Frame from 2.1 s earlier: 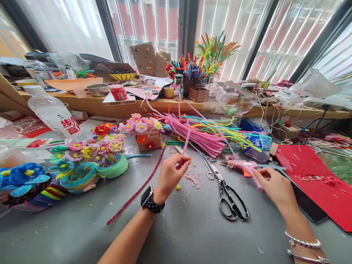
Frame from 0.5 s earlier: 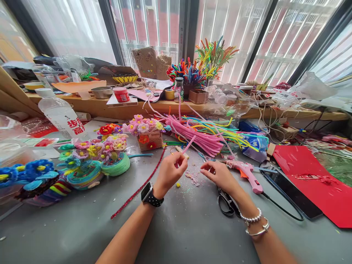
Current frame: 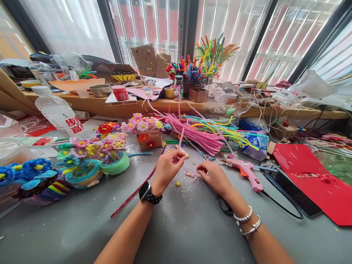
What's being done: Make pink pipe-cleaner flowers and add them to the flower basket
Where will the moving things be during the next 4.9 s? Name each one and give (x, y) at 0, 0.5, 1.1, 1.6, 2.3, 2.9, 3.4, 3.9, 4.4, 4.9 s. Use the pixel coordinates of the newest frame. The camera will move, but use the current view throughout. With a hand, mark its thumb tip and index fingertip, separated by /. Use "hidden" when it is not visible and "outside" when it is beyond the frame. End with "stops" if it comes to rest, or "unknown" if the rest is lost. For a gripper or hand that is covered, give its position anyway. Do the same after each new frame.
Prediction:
pink pipe-cleaner flower with stem: (180, 144) (171, 141) (178, 145) (180, 148) (187, 152) (183, 150) (182, 149) (179, 149) (178, 149) (179, 146)
left hand: (184, 157)/(185, 159) (176, 153)/(174, 156) (179, 161)/(180, 163) (178, 163)/(179, 165) (183, 167)/(186, 168) (182, 164)/(184, 166) (181, 165)/(182, 167) (180, 163)/(180, 165) stops
right hand: (199, 171)/(196, 172) (197, 163)/(190, 161) (197, 165)/(192, 166) (201, 166)/(196, 168) (199, 169)/(191, 168) (194, 176)/(189, 169) (198, 174)/(194, 173) (191, 173)/(187, 173) (197, 175)/(190, 176) (190, 174)/(188, 174)

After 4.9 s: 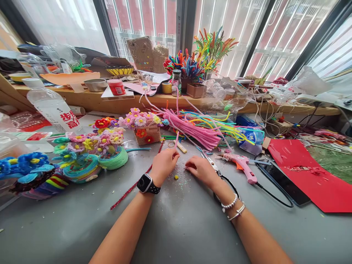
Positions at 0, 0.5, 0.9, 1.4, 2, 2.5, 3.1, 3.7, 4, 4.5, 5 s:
pink pipe-cleaner flower with stem: (177, 142) (177, 142) (177, 143) (177, 143) (177, 143) (173, 142) (173, 151) stops
clump of pink fluff scraps: (186, 168) (190, 172) (191, 173) (189, 172) (190, 169) (186, 166) (194, 167) (189, 163) (190, 168) (192, 168) (192, 169)
left hand: (178, 156)/(178, 159) (178, 156)/(178, 158) (178, 155)/(178, 158) (179, 156)/(179, 159) (179, 156)/(179, 159) (175, 157)/(174, 159) (170, 166)/(170, 167) (172, 165)/(172, 166) stops
right hand: (188, 168)/(186, 168) (193, 174)/(188, 173) (191, 173)/(188, 172) (191, 174)/(191, 177) (189, 168)/(188, 168) (187, 164)/(187, 165) (196, 167)/(195, 167) (189, 161)/(187, 162) (190, 167)/(188, 167) (199, 165)/(197, 167) (191, 168)/(191, 168)

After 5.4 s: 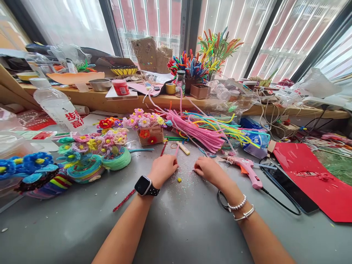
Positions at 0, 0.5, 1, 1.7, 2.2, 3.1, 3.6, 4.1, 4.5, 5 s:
pink pipe-cleaner flower with stem: (177, 152) (184, 143) (188, 145) (186, 144) (186, 144) (184, 143) (185, 142) (184, 143) (183, 139) (184, 150)
clump of pink fluff scraps: (194, 170) (197, 162) (197, 165) (192, 168) (189, 165) hidden hidden hidden hidden hidden
left hand: (177, 165)/(175, 168) (183, 158)/(183, 160) (188, 159)/(186, 161) (186, 159)/(185, 161) (185, 158)/(184, 161) (185, 157)/(184, 160) (184, 157)/(182, 160) (184, 158)/(183, 160) (185, 154)/(184, 157) (187, 153)/(188, 159)
right hand: (196, 170)/(195, 171) (194, 160)/(195, 161) (196, 163)/(195, 164) (195, 168)/(192, 168) (193, 166)/(189, 167) (198, 161)/(194, 161) (258, 136)/(256, 135) (266, 140)/(263, 140) (255, 134)/(254, 135) (185, 156)/(184, 157)

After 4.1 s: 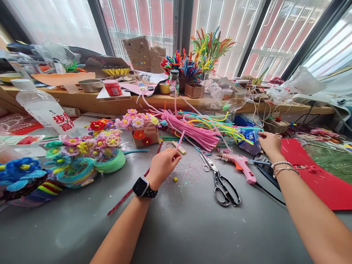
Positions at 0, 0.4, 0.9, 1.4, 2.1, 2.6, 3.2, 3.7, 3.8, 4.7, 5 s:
pink pipe-cleaner flower with stem: (180, 142) (178, 139) (180, 149) (180, 153) (165, 141) (166, 141) (193, 155) (182, 150) (179, 151) (175, 142) (162, 135)
left hand: (180, 157)/(179, 160) (181, 154)/(180, 157) (183, 152)/(184, 158) (185, 155)/(185, 163) (171, 141)/(174, 142) (173, 146)/(161, 131) (191, 167)/(191, 167) (187, 158)/(186, 162) (185, 155)/(184, 160) (184, 153)/(183, 154) (173, 144)/(174, 142)
right hand: (260, 137)/(257, 136) (248, 131)/(248, 132) (180, 155)/(179, 156) (182, 157)/(182, 160) (274, 132)/(272, 132) (229, 141)/(227, 147) (195, 151)/(196, 153) (196, 151)/(194, 153) (193, 154)/(190, 159) (191, 160)/(188, 160) (206, 148)/(204, 154)

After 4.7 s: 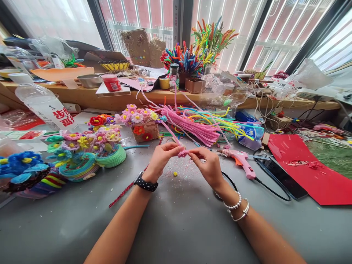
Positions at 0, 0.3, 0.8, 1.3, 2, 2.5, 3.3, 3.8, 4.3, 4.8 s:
pink pipe-cleaner flower with stem: (174, 137) (161, 130) (176, 148) (175, 145) (177, 166) (176, 167) (180, 151) (183, 142) (168, 140) (168, 140)
small silver scissors: (204, 158) (204, 158) (204, 152) (205, 149) (184, 148) (188, 148) (187, 156) (191, 154) (181, 168) (179, 170)
left hand: (183, 148)/(183, 150) (172, 139)/(173, 138) (169, 141)/(175, 137) (168, 141)/(173, 135) (189, 152)/(188, 155) (190, 153)/(192, 157) (178, 143)/(181, 142) (187, 150)/(186, 148) (170, 138)/(168, 137) (168, 138)/(166, 136)
right hand: (190, 155)/(187, 155) (206, 144)/(204, 150) (206, 163)/(207, 164) (208, 159)/(206, 159) (194, 150)/(191, 156) (190, 157)/(186, 161) (182, 165)/(187, 170) (185, 160)/(187, 166) (183, 175)/(182, 179) (183, 180)/(183, 187)

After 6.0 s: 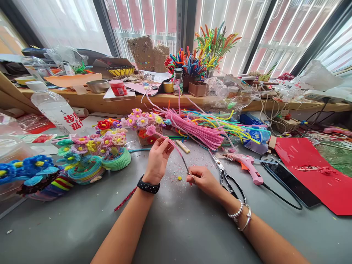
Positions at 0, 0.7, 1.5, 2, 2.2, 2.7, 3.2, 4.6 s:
pink pipe-cleaner flower with stem: (167, 140) (175, 142) (173, 143) (170, 141) (170, 141) (178, 142) stops
small silver scissors: (187, 169) (188, 170) (187, 171) (187, 171) (187, 171) (192, 172) (191, 176) (191, 178)
left hand: (169, 140)/(166, 139) (177, 143)/(176, 141) (174, 142)/(173, 140) (172, 141)/(169, 139) (171, 140)/(168, 139) (180, 144)/(179, 142) (185, 147)/(184, 144) (184, 147)/(183, 145)
right hand: (185, 176)/(194, 186) (198, 180)/(190, 191) (195, 180)/(190, 193) (185, 179)/(191, 189) (184, 178)/(194, 187) (198, 183)/(192, 192) (199, 189)/(193, 196) (197, 191)/(193, 197)

